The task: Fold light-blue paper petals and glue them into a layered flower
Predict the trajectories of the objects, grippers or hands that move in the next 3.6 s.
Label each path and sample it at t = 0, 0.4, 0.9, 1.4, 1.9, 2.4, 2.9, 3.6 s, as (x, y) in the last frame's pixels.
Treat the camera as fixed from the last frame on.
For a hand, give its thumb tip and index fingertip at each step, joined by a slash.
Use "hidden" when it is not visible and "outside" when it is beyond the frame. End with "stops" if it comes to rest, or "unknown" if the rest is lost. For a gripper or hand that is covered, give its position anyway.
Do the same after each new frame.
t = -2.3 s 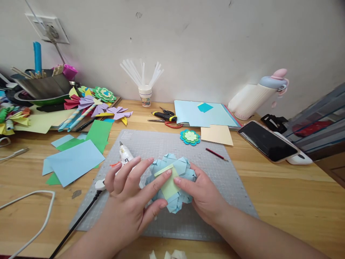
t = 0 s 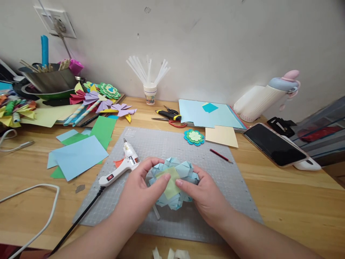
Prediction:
light-blue paper flower with green square backing: (172, 183) (171, 189) (170, 188) (176, 170) (173, 183) (171, 181) (169, 180) (176, 170)
left hand: (170, 173)/(166, 167) (173, 173)/(168, 178) (170, 172)/(166, 177) (166, 170)/(159, 179) (173, 175)/(160, 156) (174, 177)/(162, 163) (170, 176)/(159, 163) (130, 171)/(125, 162)
right hand: (176, 180)/(174, 171) (172, 187)/(173, 180) (171, 186)/(172, 177) (188, 164)/(188, 153) (174, 182)/(172, 176) (178, 176)/(180, 178) (181, 174)/(180, 178) (181, 166)/(178, 163)

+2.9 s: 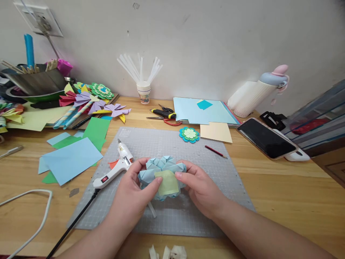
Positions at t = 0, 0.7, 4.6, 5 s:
light-blue paper flower with green square backing: (163, 179) (171, 168) (167, 181) (166, 181)
white hot glue gun: (123, 162) (124, 161) (116, 198) (115, 174)
left hand: (164, 175)/(153, 163) (124, 172)/(120, 163) (115, 208)/(118, 204) unknown
right hand: (174, 172)/(174, 176) (175, 165)/(172, 162) (168, 181)/(167, 186) (168, 182)/(166, 185)

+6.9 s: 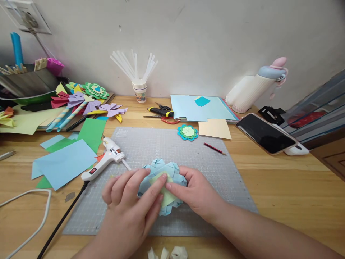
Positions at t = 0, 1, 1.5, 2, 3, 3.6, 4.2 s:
left hand: (156, 191)/(165, 179) (151, 194)/(161, 182) (156, 180)/(139, 147) (169, 180)/(150, 153) (169, 179)/(154, 155) (166, 176)/(150, 154) (165, 178)/(151, 154)
right hand: (162, 186)/(161, 182) (162, 188)/(160, 182) (163, 187)/(161, 184) (169, 180)/(173, 184) (170, 179)/(174, 183) (170, 180)/(170, 176) (165, 181)/(169, 184)

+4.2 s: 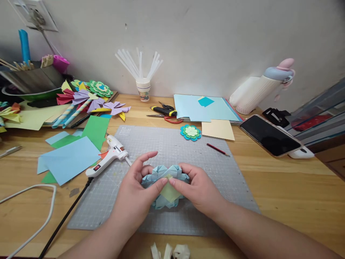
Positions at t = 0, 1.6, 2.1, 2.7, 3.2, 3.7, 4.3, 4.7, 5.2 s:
light-blue paper flower with green square backing: (166, 186) (175, 169) (175, 169) (175, 169) (175, 169) (175, 169) (176, 167) stops
white hot glue gun: (114, 152) (136, 161) (132, 164) (115, 160) (101, 157) (114, 152) stops
small teal paper scrap: hidden (162, 152) (177, 165) (145, 143) (141, 138) stops
left hand: (169, 176)/(155, 153) (129, 179)/(139, 181) (122, 181)/(128, 178) unknown
right hand: (168, 179)/(172, 182) (177, 170)/(178, 168) (179, 169)/(186, 172) (144, 144)/(143, 141) (143, 128)/(144, 124) (190, 157)/(188, 157) (183, 176)/(174, 165) (182, 176)/(172, 166) (183, 173)/(174, 166)

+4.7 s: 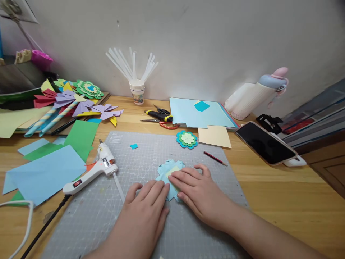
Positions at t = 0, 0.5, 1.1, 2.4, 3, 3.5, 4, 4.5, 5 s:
light-blue paper flower with green square backing: (171, 180) (171, 180) (172, 180) (173, 179) (173, 180) (174, 179) (174, 180) (177, 186) (171, 186)
left hand: (167, 204)/(172, 189) (167, 204)/(172, 190) (166, 203)/(172, 189) (165, 203)/(172, 189) (163, 204)/(172, 192) (152, 197)/(161, 177) (154, 201)/(166, 182) (158, 204)/(170, 197) (158, 201)/(153, 172)
right hand: (178, 192)/(168, 181) (180, 188)/(170, 180) (182, 184)/(173, 177) (189, 194)/(186, 197) (190, 191)/(187, 196) (187, 179)/(185, 163) (182, 171)/(179, 151) (177, 162)/(173, 157) (177, 175)/(172, 157)

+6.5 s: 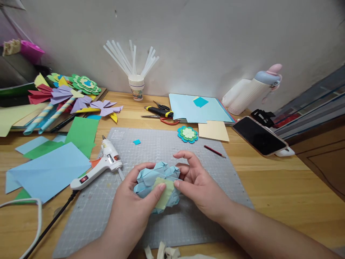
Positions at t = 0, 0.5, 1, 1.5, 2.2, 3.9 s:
light-blue paper flower with green square backing: (158, 186) (154, 183) (147, 172) (163, 154) (169, 167) (167, 167)
left hand: (166, 182)/(153, 168) (161, 178)/(147, 167) (150, 172)/(142, 164) (162, 166)/(171, 159) (162, 178)/(175, 168) (149, 170)/(155, 154)
right hand: (174, 183)/(175, 159) (189, 179)/(184, 155) (196, 191)/(194, 186) (202, 178)/(198, 181) (204, 164)/(205, 178) (249, 231)/(225, 207)

